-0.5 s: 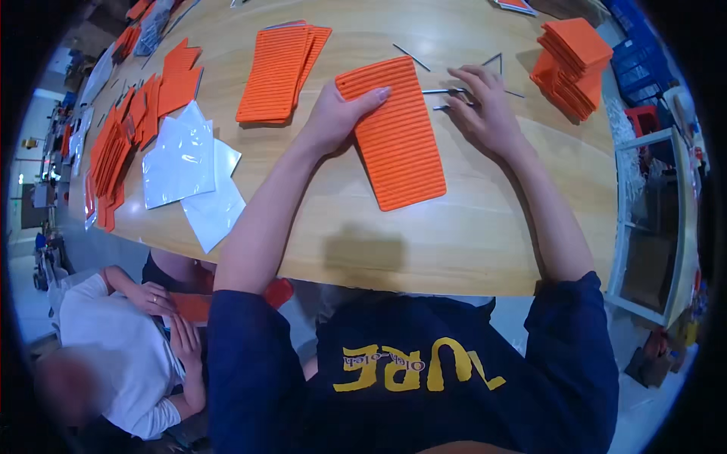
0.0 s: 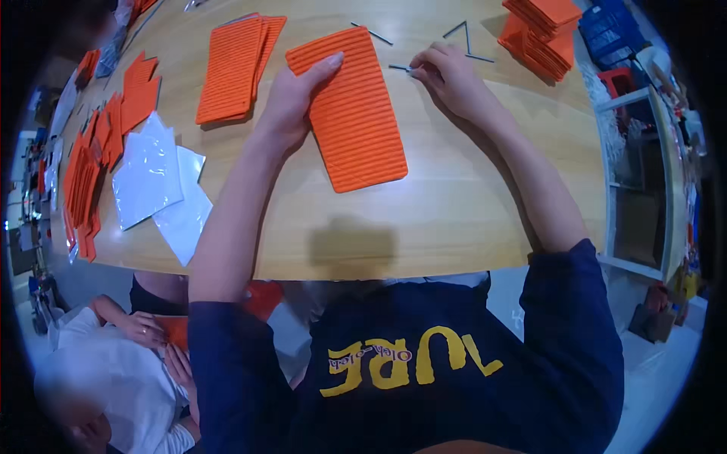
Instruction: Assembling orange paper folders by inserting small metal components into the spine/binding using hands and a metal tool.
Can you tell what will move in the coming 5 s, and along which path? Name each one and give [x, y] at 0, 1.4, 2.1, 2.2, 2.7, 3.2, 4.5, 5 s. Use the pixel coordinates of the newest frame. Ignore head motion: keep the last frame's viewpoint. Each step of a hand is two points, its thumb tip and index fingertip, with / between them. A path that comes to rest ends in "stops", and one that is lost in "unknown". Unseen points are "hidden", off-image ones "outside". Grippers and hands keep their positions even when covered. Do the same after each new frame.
orange ribbed folder: [352, 111] [384, 170] [382, 172] [383, 170] [382, 170] [381, 169] [382, 182] [382, 186]
thin gray metal strip: [411, 70] [453, 77] [475, 70] [482, 68] [444, 80] [433, 88] [414, 102] [410, 107]
left hand: [335, 57]/[345, 58] [401, 123]/[399, 132] [401, 120]/[397, 130] [402, 123]/[397, 131] [404, 122]/[400, 126] [406, 123]/[401, 128] [416, 140]/[413, 140] [414, 145]/[415, 140]
right hand: [417, 71]/[414, 62] [450, 82]/[445, 78] [483, 66]/[486, 42] [496, 63]/[496, 29] [458, 68]/[450, 68] [444, 90]/[431, 77] [418, 101]/[409, 100] [411, 105]/[403, 99]

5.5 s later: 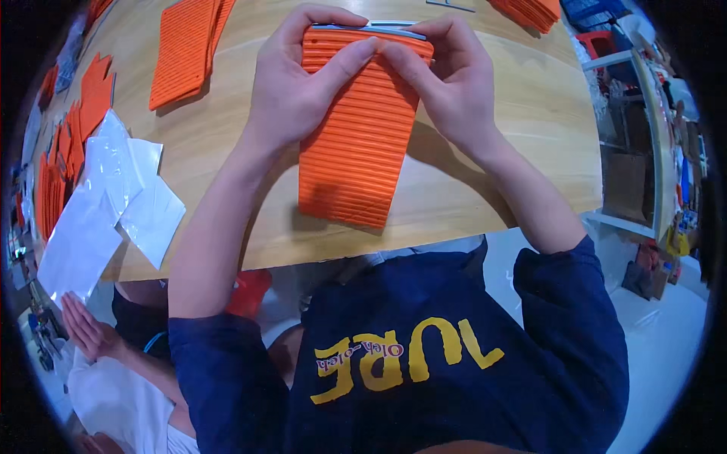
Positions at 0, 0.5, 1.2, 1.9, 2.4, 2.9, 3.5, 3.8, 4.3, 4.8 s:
orange ribbed folder: [359, 129] [359, 136] [361, 124] [350, 127] [344, 129] [360, 104] [390, 105] [387, 111] [253, 25] [183, 40]
thin gray metal strip: [369, 30] [370, 40] [365, 34] [360, 32] [360, 30] [352, 16] [356, 11] [355, 13] outside [175, 4]
left hand: [368, 48]/[360, 22] [367, 58]/[364, 37] [358, 47]/[355, 28] [368, 45]/[369, 38] [374, 61]/[373, 64] [367, 54]/[369, 41] [339, 25]/[359, 32] [334, 18]/[361, 27] outside [204, 26]/[175, 14]
right hand: [386, 53]/[397, 37] [382, 65]/[400, 53] [380, 60]/[389, 54] [388, 50]/[390, 44] [387, 44]/[386, 39] [388, 46]/[370, 51] [405, 22]/[374, 37] [407, 20]/[376, 33] [379, 31]/[357, 34] [344, 74]/[332, 66]

